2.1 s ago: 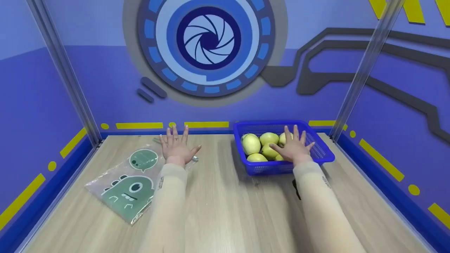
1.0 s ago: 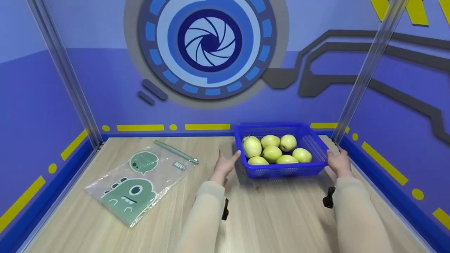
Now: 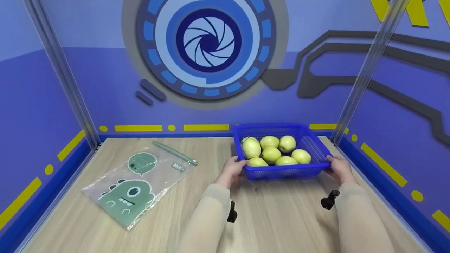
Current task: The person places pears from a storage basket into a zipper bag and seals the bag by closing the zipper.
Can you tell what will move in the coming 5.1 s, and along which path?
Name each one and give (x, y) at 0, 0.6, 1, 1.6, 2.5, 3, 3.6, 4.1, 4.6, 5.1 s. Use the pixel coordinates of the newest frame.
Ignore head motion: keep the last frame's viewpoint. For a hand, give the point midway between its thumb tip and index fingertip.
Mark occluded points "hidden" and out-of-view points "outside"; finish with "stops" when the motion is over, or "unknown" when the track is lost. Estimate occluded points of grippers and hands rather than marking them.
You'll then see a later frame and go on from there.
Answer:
blue plastic basket: (282, 152) (275, 157) (267, 161) (253, 171) (244, 179) stops
yellow pear: (286, 162) (279, 167) (272, 172) (258, 184) (249, 195) stops
yellow pear: (301, 157) (296, 162) (288, 167) (277, 177) (269, 187) stops
left hand: (249, 162) (241, 167) (231, 172) (213, 182) (199, 193) (199, 193) (199, 193) (194, 186) (165, 176) (156, 184)
right hand: (332, 159) (322, 165) (315, 172) (305, 184) (296, 194) (294, 176) (291, 179) stops

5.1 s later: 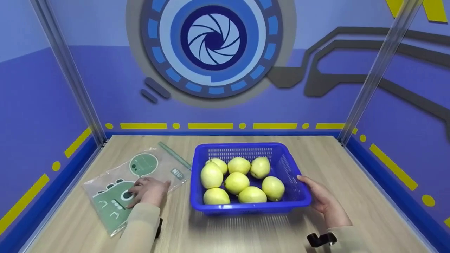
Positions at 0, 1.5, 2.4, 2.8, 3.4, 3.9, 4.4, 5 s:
clear zipper bag with green dinosaur print: (138, 186) (132, 194) (132, 193) (132, 193) (135, 189) (153, 184) (160, 184) (160, 187)
left hand: (160, 182) (160, 199) unknown
right hand: (295, 180) (295, 179) (294, 179) (295, 179) (299, 167) (216, 171) (191, 173) (208, 171)

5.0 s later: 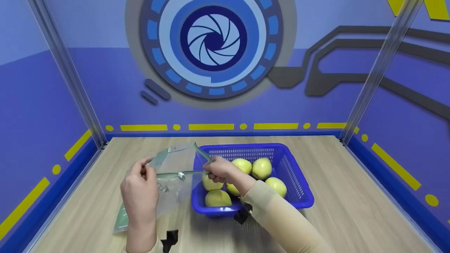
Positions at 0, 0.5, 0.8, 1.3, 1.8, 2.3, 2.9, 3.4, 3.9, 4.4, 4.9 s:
yellow pear: (253, 199) (253, 199) (253, 199) (253, 199) (253, 199) (253, 199) (251, 197) (251, 194) (247, 187) (230, 170) (207, 163)
left hand: (155, 165) (171, 164) (176, 164) (178, 165) stops
right hand: (209, 173) (205, 173) (207, 171) (223, 173) (245, 180) (249, 198) (251, 200) (250, 195) (245, 186) (229, 169) (207, 162)

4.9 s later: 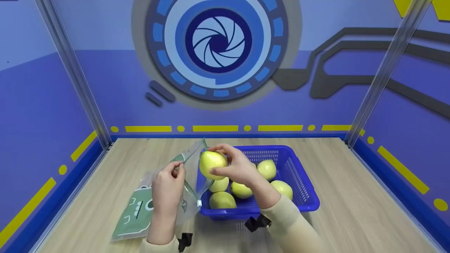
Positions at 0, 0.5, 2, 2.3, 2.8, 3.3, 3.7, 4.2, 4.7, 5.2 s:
yellow pear: (214, 165) (197, 176) (151, 215) stops
right hand: (211, 163) (193, 176) (198, 176) (204, 174) (219, 173) (239, 174) (257, 176) (270, 181) (272, 191) (273, 191)

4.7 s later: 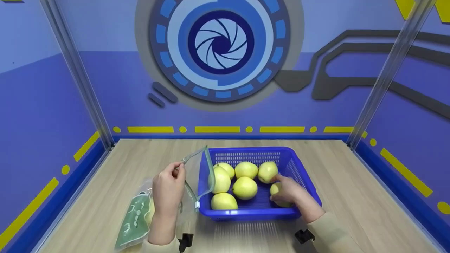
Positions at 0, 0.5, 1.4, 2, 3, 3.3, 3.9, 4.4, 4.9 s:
yellow pear: (281, 194) (281, 194) (277, 187) (274, 182) (262, 179) (256, 177) (244, 174) (232, 173) (220, 172)
right hand: (274, 192) (275, 193) (272, 184) (270, 178) (258, 174) (253, 172) (241, 169) (229, 169) (216, 168)

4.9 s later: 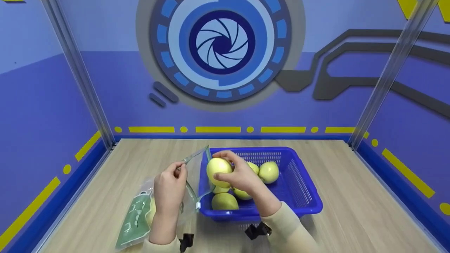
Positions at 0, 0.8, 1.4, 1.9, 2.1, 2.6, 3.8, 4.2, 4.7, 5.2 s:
yellow pear: (220, 172) (201, 178) hidden hidden hidden hidden hidden hidden hidden hidden
right hand: (216, 168) (195, 174) (195, 175) (198, 174) (200, 172) (210, 166) (242, 151) (254, 152) (265, 160) (266, 168)

